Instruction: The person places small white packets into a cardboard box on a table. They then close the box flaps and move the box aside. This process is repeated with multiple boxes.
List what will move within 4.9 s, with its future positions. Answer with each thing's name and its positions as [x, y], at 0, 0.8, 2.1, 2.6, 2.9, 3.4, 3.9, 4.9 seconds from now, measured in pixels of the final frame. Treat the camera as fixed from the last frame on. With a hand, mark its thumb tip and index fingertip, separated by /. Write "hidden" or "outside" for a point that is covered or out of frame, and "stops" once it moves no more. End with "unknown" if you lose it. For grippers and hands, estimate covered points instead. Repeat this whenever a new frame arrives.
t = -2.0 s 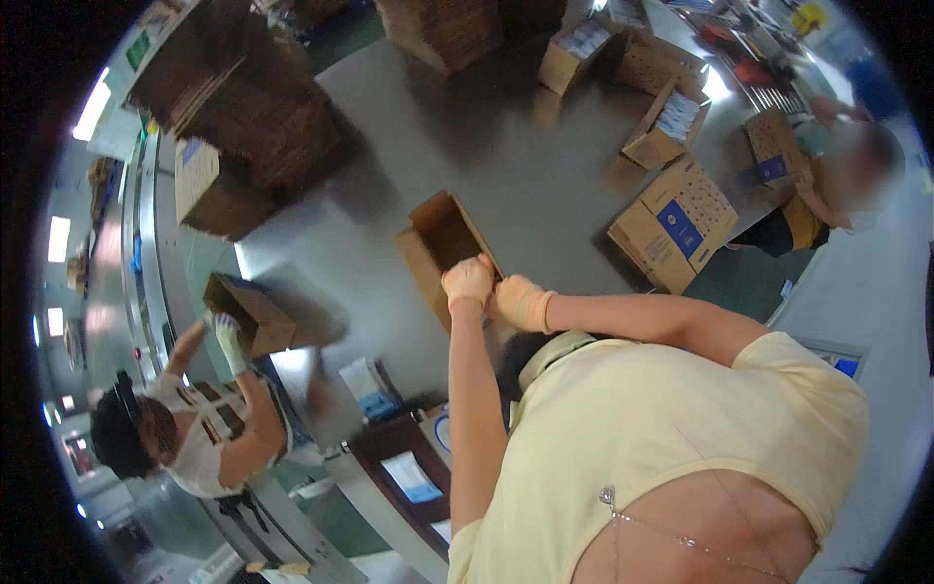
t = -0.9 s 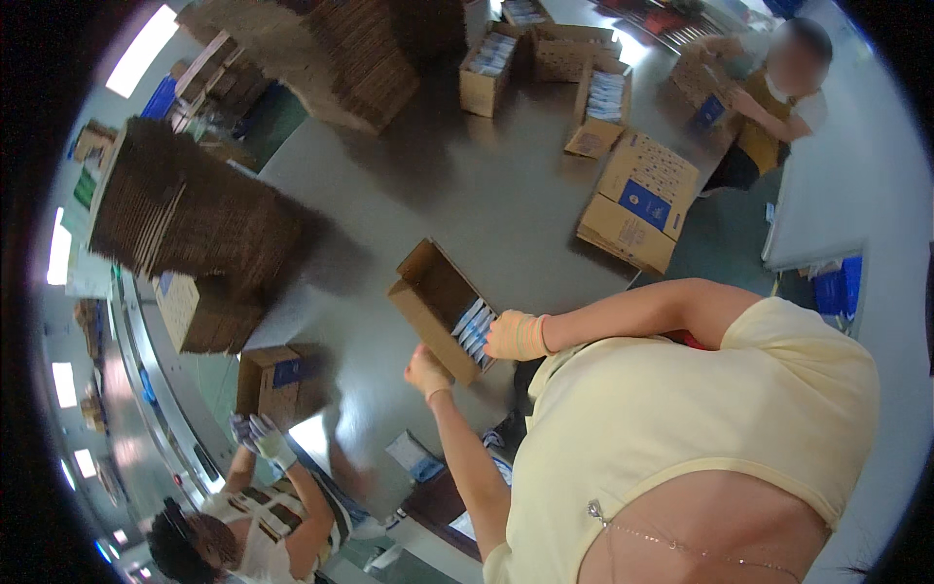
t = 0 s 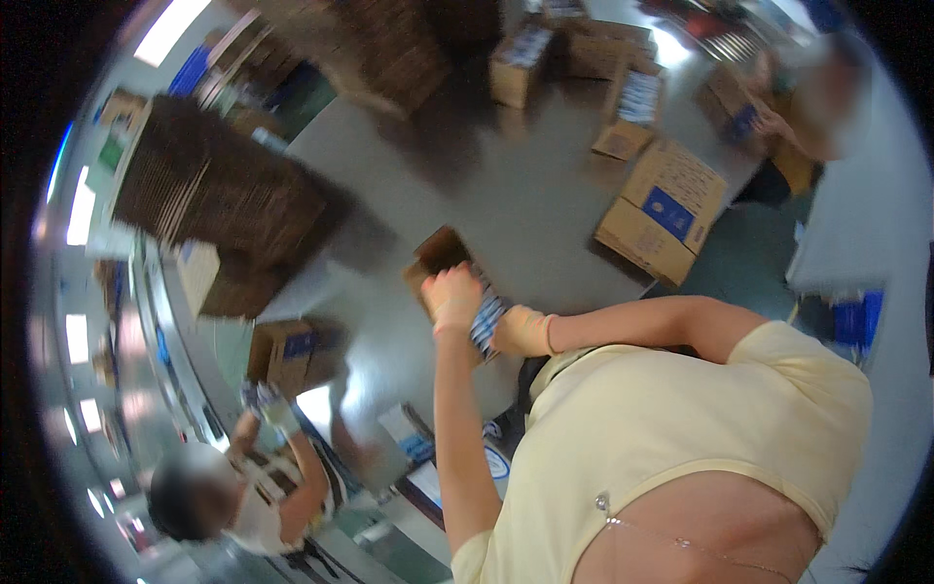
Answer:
brown cardboard box: [454, 286] [482, 283] [456, 297] [455, 295] [462, 291] [484, 228] [619, 36] [619, 36]
brown cardboard box: [664, 210] [664, 210] [664, 210] [664, 210] [664, 210] [664, 210] [664, 210] [552, 184]
bunch of white and blue packets: [487, 327] [501, 326] [483, 326] [477, 326] [483, 320] [505, 254] hidden hidden
bunch of white and blue packets: hidden [397, 430] [399, 293] [444, 269] [455, 256] [499, 187] hidden hidden
left hand: [477, 278]/[465, 271] [485, 522]/[468, 526] [420, 302]/[398, 277] [452, 285]/[421, 264] [457, 278]/[451, 267] [473, 288]/[466, 266] [558, 246]/[555, 225] [511, 236]/[538, 239]
right hand: [516, 340]/[512, 338] [527, 335]/[517, 333] [510, 347]/[504, 343] [504, 348]/[502, 343] [502, 349]/[500, 345] [520, 285]/[522, 280] [605, 125]/[609, 111] [622, 249]/[668, 211]

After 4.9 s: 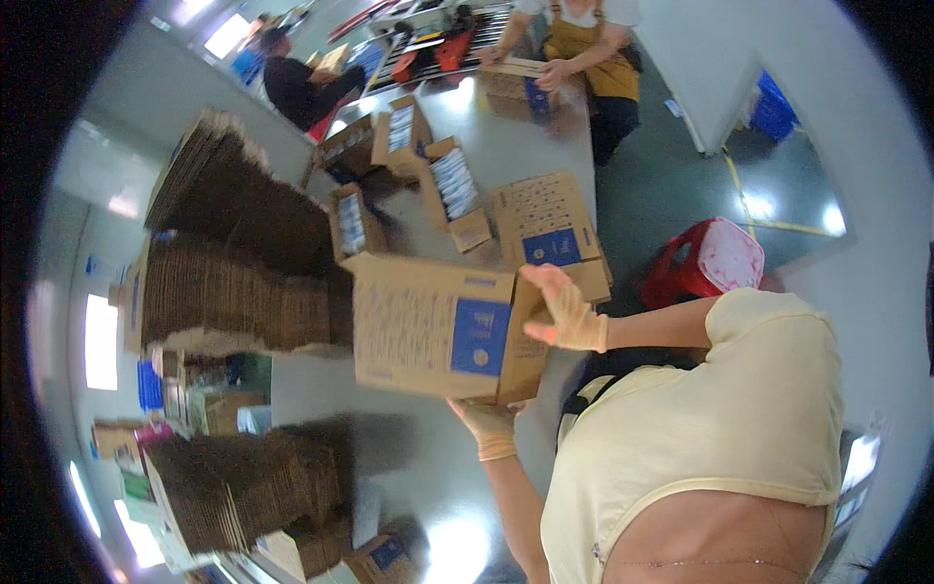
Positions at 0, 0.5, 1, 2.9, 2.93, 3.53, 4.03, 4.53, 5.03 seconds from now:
brown cardboard box: [445, 328] [467, 469] [494, 445] [482, 440] [483, 440] [480, 432] [478, 431] stops
left hand: [454, 386]/[476, 366] [507, 490]/[506, 475] [495, 461]/[489, 462] [530, 473]/[513, 479] [540, 474]/[524, 478] [588, 501]/[568, 504] stops
right hand: [529, 328]/[530, 272] [521, 450]/[503, 449] [509, 422]/[493, 436] [545, 438]/[541, 436] [546, 437]/[541, 435] [544, 441]/[538, 437] stops

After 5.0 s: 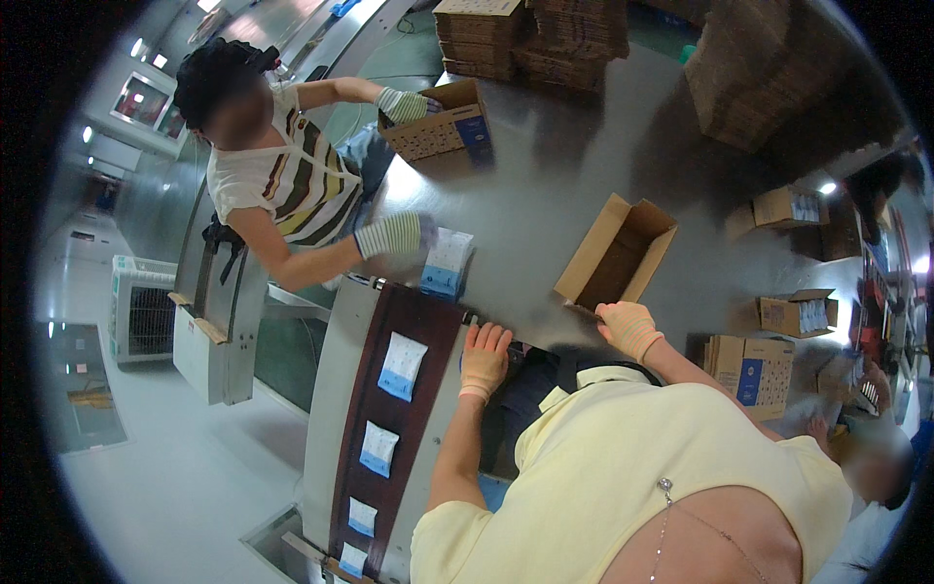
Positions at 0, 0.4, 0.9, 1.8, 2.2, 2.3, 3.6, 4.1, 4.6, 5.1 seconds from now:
brown cardboard box: [619, 257] [617, 257] [609, 257] [588, 257] [587, 255] [592, 255] [581, 250] [581, 246] [576, 246] [578, 239]
bunch of white and blue packets: hidden hidden hidden [446, 266] [446, 266] [446, 266] hidden [540, 230] [566, 273] [557, 301]
left hand: [504, 352]/[509, 334] [503, 353]/[508, 334] [502, 354]/[508, 334] [500, 356]/[506, 336] [503, 353]/[502, 332] [483, 361]/[476, 342] [519, 262]/[523, 248] [556, 247]/[554, 218] [576, 280]/[581, 242] [587, 282]/[581, 281]
right hand: [601, 327]/[606, 319] [601, 327]/[606, 320] [597, 323]/[598, 318] [592, 327]/[588, 318] [595, 324]/[589, 317] [599, 323]/[593, 316] [581, 327]/[579, 320] [575, 323]/[571, 313] [560, 322]/[562, 318] [575, 322]/[572, 318]

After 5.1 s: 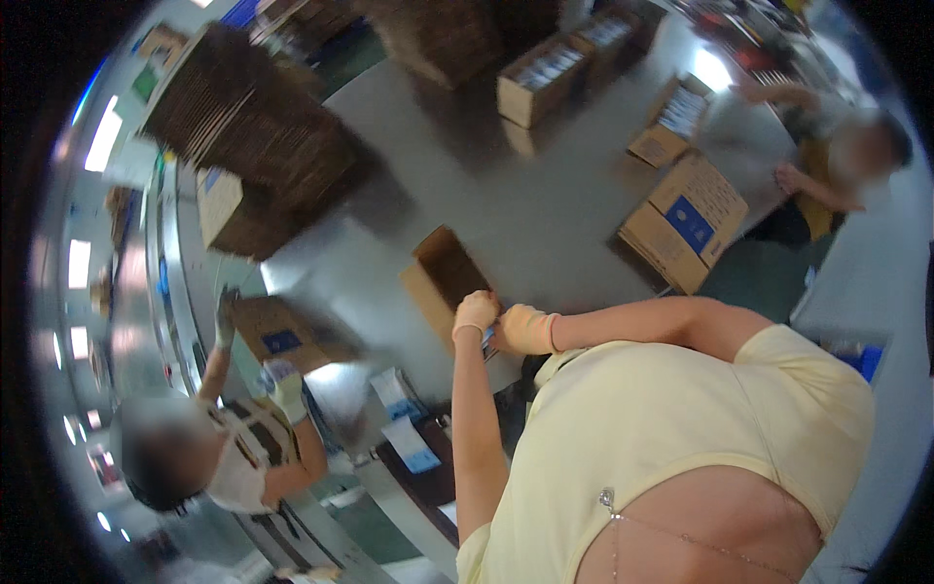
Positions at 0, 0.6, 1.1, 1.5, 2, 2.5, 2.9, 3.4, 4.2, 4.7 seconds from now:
brown cardboard box: [450, 286] [468, 288] [462, 294] [435, 308] [460, 284] [462, 272] [465, 279] [471, 276] [473, 273] [464, 276]
bunch of white and blue packets: [489, 334] [497, 318] [492, 322] [470, 334] [485, 314] [494, 318] [494, 310] [499, 309] [500, 311] [489, 313]
bunch of white and blue packets: [394, 394] [394, 394] [395, 399] [407, 359] [432, 284] [485, 279] stops
bunch of white and blue packets: hidden hidden hidden hidden hidden hidden [396, 397] [396, 397] [411, 355] [382, 297]
left hand: [492, 300]/[490, 301] [477, 515]/[457, 519] [392, 396]/[383, 403] [432, 349]/[423, 348] [446, 295]/[435, 280] [483, 259]/[471, 251] [464, 337]/[459, 331] [498, 546]/[486, 547] [419, 360]/[403, 352] [399, 305]/[379, 288]
right hand: [510, 342]/[506, 340] [526, 331]/[515, 329] [521, 338]/[512, 335] [498, 355]/[492, 351] [509, 338]/[504, 333] [515, 332]/[506, 328] [517, 325]/[512, 322] [524, 316]/[516, 314] [525, 322]/[519, 320] [518, 330]/[513, 326]

